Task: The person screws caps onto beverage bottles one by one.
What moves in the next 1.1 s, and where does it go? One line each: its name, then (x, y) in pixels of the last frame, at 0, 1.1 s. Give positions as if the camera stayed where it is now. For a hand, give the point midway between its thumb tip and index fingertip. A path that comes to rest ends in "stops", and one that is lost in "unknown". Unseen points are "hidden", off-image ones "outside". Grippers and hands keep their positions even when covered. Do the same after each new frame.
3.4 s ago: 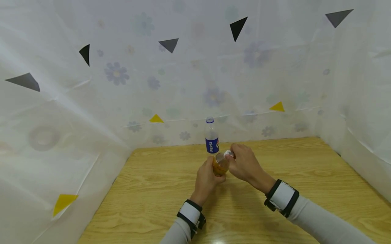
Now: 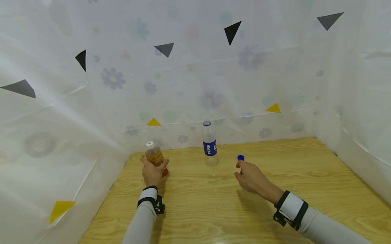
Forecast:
left hand: (157, 157) (199, 128)

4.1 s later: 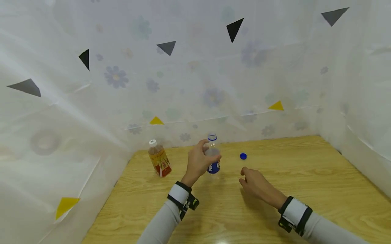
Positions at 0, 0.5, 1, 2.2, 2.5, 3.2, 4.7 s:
blue bottle cap: (243, 156) (243, 156) (243, 156) (242, 157) (241, 157) hidden (242, 147)
right hand: (242, 178) (243, 175) (249, 159) (241, 147) (242, 155) (246, 156) (239, 148)

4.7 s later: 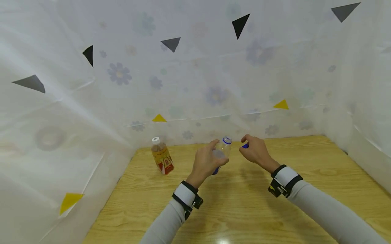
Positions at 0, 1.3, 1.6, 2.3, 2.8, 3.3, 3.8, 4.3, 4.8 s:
blue bottle cap: (246, 146) (241, 138) (231, 134) (228, 139) stops
right hand: (243, 147) (241, 139) (232, 135) (229, 138) (230, 139) (228, 135) (231, 138) (230, 139) (231, 142)

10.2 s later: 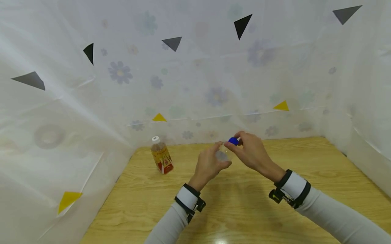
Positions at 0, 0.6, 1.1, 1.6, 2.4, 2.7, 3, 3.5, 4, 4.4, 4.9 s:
clear Pepsi bottle: (222, 158) (221, 157) (220, 158) (221, 158) (220, 157) (220, 158) (221, 158) (220, 158) (221, 159) (221, 159) (208, 150)
blue bottle cap: (233, 141) (233, 141) (232, 143) (233, 142) (232, 142) (232, 142) (233, 142) (233, 142) (233, 143) (234, 143) (211, 130)
left hand: (229, 152) (229, 152) (228, 152) (229, 153) (228, 152) (228, 152) (229, 153) (229, 153) (229, 153) (230, 153) (212, 143)

